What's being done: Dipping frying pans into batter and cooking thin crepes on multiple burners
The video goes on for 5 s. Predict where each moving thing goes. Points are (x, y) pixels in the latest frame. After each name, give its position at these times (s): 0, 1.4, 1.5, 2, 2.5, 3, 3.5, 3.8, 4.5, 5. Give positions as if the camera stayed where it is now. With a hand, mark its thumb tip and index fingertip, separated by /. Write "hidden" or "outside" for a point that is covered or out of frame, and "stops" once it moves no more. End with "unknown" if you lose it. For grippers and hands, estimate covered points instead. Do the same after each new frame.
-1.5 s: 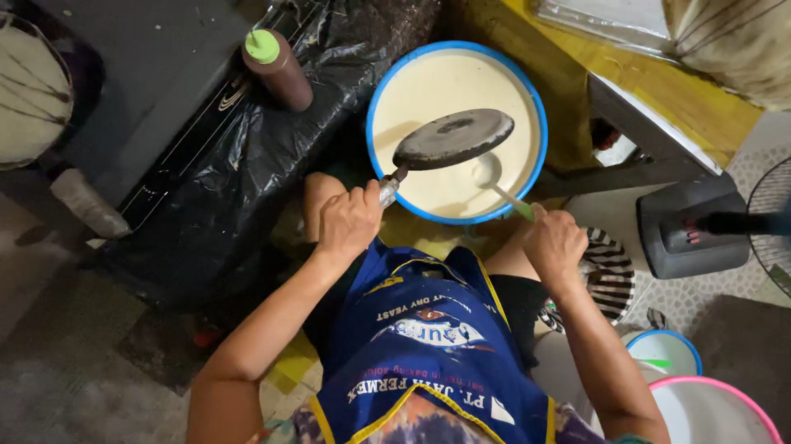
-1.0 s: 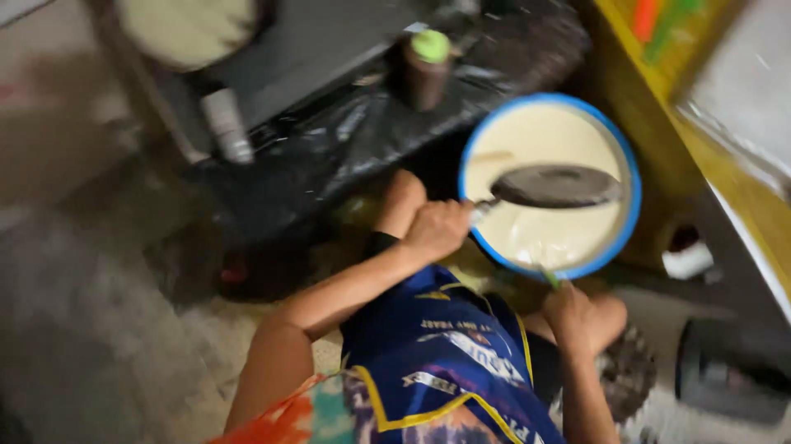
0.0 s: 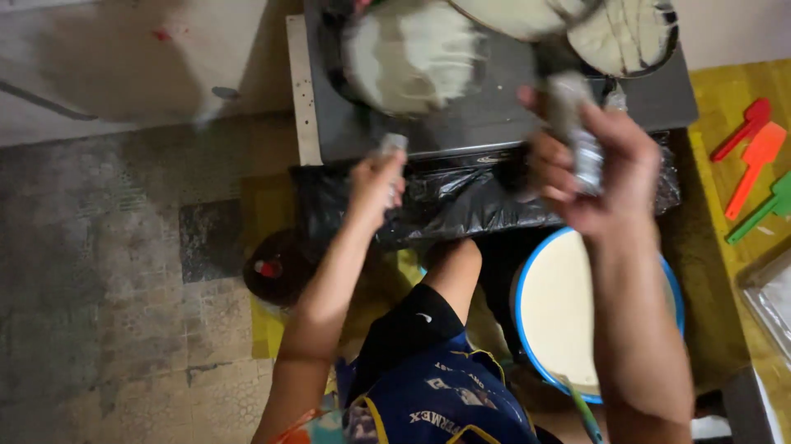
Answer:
frying pan with wrapped handle: (412, 55) hidden hidden (375, 67) stops
frying pan with wrapped handle: (525, 12) outside outside (545, 145) (431, 165) (576, 337) (595, 326) (461, 166) (553, 300) (573, 296)
ladle with green handle: (578, 401) (578, 401) (578, 401) (578, 401) (578, 401) (578, 401) (578, 401) (578, 401) (580, 404) (691, 429)
chocolate squeeze bottle with green cap: (542, 176) (542, 176) (542, 176) (551, 172) (561, 168) (648, 363) (654, 434) (610, 254) (524, 179) (524, 179)
left hand: (399, 153)/(399, 167) (384, 242)/(384, 252) (385, 251)/(387, 253) (586, 334)/(577, 293) (419, 287)/(406, 291) (508, 378)/(484, 377) (518, 373)/(499, 373) (451, 304)/(442, 305) (489, 347)/(459, 346) (517, 324)/(490, 307)
right hand: (587, 116)/(525, 100) outside outside (611, 306)/(560, 300) (528, 177)/(579, 162) (620, 385)/(644, 356) (634, 418)/(663, 407) (586, 255)/(619, 238) (586, 420)/(579, 420) outside

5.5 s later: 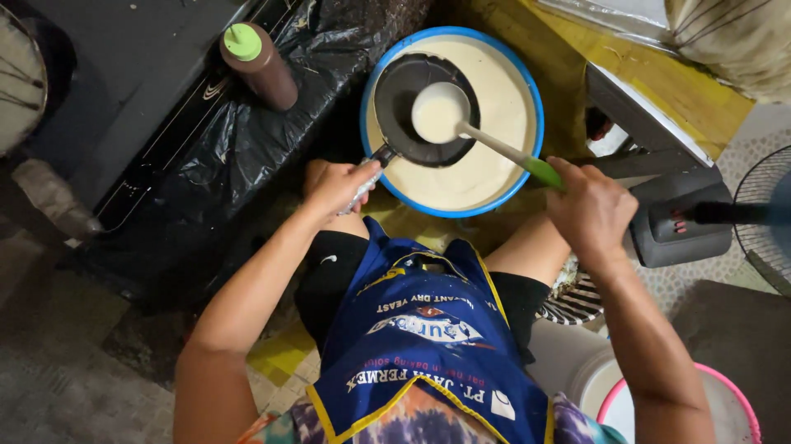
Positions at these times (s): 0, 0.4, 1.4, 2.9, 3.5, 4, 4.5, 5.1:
frying pan with wrapped handle: (425, 110) (392, 92) (470, 135) (453, 109) (397, 79) outside outside outside
ladle with green handle: (492, 144) (486, 94) (502, 131) (495, 199) (507, 214) stops
left hand: (377, 164)/(371, 186) (358, 160)/(363, 186) (422, 196)/(407, 210) (381, 183)/(374, 174) (380, 166)/(371, 186) outside outside (360, 152)/(377, 158)
right hand: (557, 190)/(556, 164) (546, 158)/(546, 122) (541, 190)/(553, 164) (500, 219)/(512, 212) outside outside (689, 35)/(719, 13) (759, 9)/outside

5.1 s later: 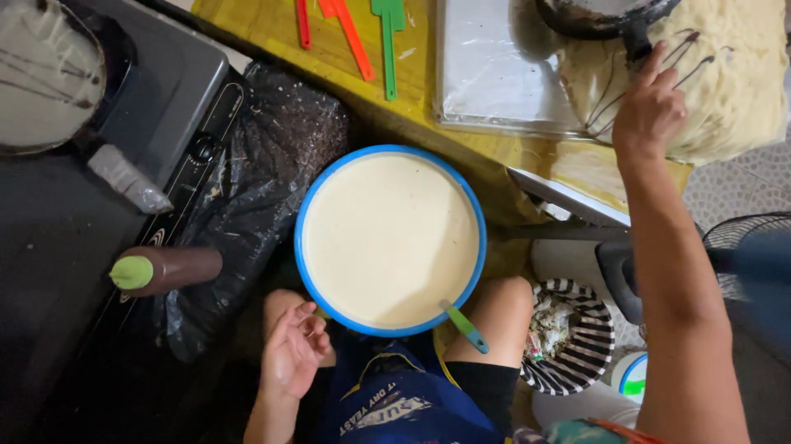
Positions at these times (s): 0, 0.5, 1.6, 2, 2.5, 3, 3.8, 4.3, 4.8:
frying pan with wrapped handle: (606, 12) (612, 8) (583, 3) outside (408, 7) outside outside outside outside
thin crepe with chocolate lines: hidden hidden (590, 44) (585, 22) (585, 22) (592, 6) outside outside outside
left hand: (291, 311)/(312, 308) (311, 319)/(325, 323) (331, 323)/(344, 327) (368, 325)/(379, 328) (471, 143)/(445, 122) outside outside outside (502, 52)/(486, 72)
right hand: (666, 91)/(668, 42) (668, 87)/(671, 40) (687, 23)/outside (642, 61)/outside (484, 105)/(434, 136) outside (584, 18)/(593, 3) outside outside

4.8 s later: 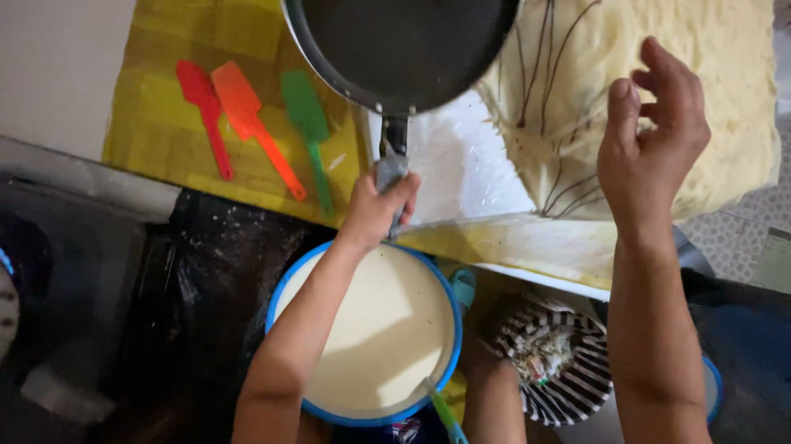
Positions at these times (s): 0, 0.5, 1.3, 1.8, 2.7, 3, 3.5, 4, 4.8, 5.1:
frying pan with wrapped handle: (402, 37) outside (285, 369) outside outside outside outside outside (245, 412) (193, 443)
green plastic spatula: (310, 133) (310, 133) (354, 210) (600, 440) outside outside outside (608, 432) (347, 237) (279, 189)
left hand: (419, 177)/(408, 194) outside outside outside outside outside outside outside outside outside
right hand: (625, 84)/(648, 49) (446, 303)/(449, 292) (385, 265)/(380, 242) outside outside outside outside outside (395, 272)/(380, 240) (309, 242)/(282, 226)

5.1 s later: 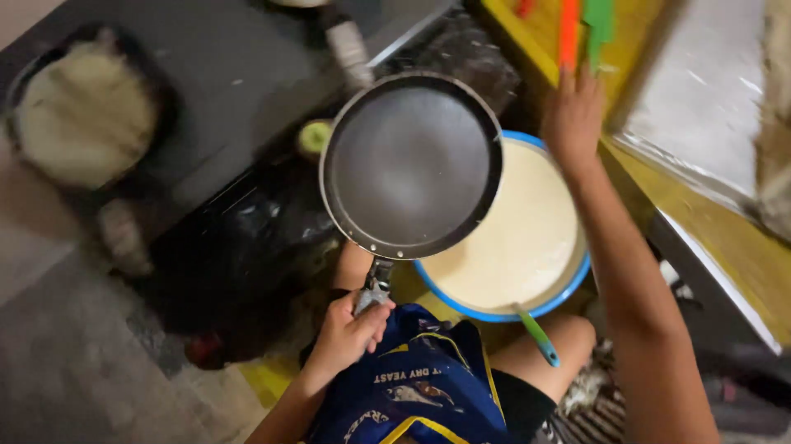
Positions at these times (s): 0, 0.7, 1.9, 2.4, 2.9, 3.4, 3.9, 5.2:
frying pan with wrapped handle: (412, 166) (349, 225) (92, 214) (388, 218) (441, 229) (473, 211) (476, 198) (518, 246)
ladle with green handle: (535, 333) (535, 333) hidden hidden (552, 284) (595, 293) (537, 256) (553, 257)
chocolate squeeze bottle with green cap: (314, 141) (453, 229) (362, 156) (318, 149) stops
green plastic spatula: (597, 27) (587, 46) stops
left hand: (383, 305)/(385, 313) (344, 330)/(338, 354) (258, 331)/(265, 349) (352, 340)/(342, 343) (394, 306)/(380, 317) (400, 263)/(375, 264) (425, 248)/(415, 267) (454, 299)/(438, 311)
right hand: (547, 104)/(553, 69) (419, 244)/(455, 185) (341, 184)/(371, 141) (513, 294)/(530, 287) (570, 294)/(572, 291) (663, 347)/(663, 322) (593, 327)/(602, 295) (581, 332)/(598, 307)

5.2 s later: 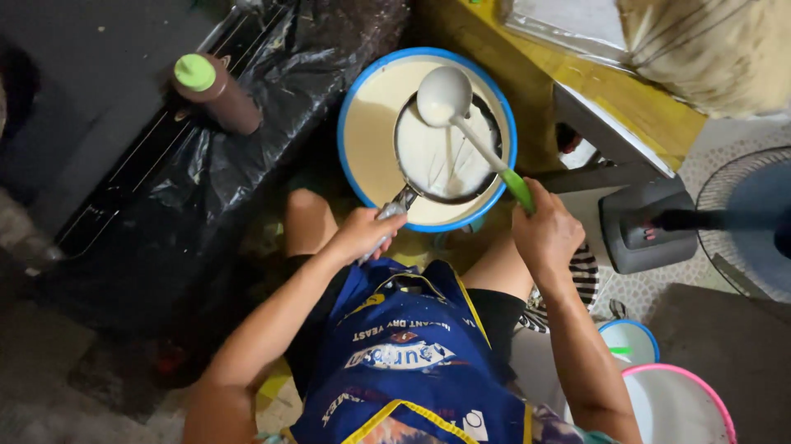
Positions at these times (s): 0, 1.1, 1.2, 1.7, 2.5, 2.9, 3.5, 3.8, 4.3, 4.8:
frying pan with wrapped handle: (447, 147) (436, 143) (432, 142) (425, 128) (412, 141) (430, 132) (401, 106) (426, 90) (474, 114) (215, 27)
ladle with green handle: (480, 143) (487, 192) (485, 195) (463, 224) (469, 225) stops
left hand: (405, 216)/(393, 234) (346, 202)/(334, 192) (347, 202)/(336, 195) (380, 204)/(363, 211) (256, 311)/(256, 316) (175, 343)/(174, 356) (180, 346)/(163, 355) (88, 369)/(60, 380) (94, 216)/outside outside/(37, 243)
right hand: (522, 207)/(529, 180) (523, 227)/(520, 208) (520, 230)/(515, 211) (476, 242)/(474, 233) (442, 213)/(433, 208) (452, 210)/(441, 208) (429, 213)/(424, 209) (442, 218)/(436, 218) (483, 225)/(481, 241) (338, 181)/(356, 196)

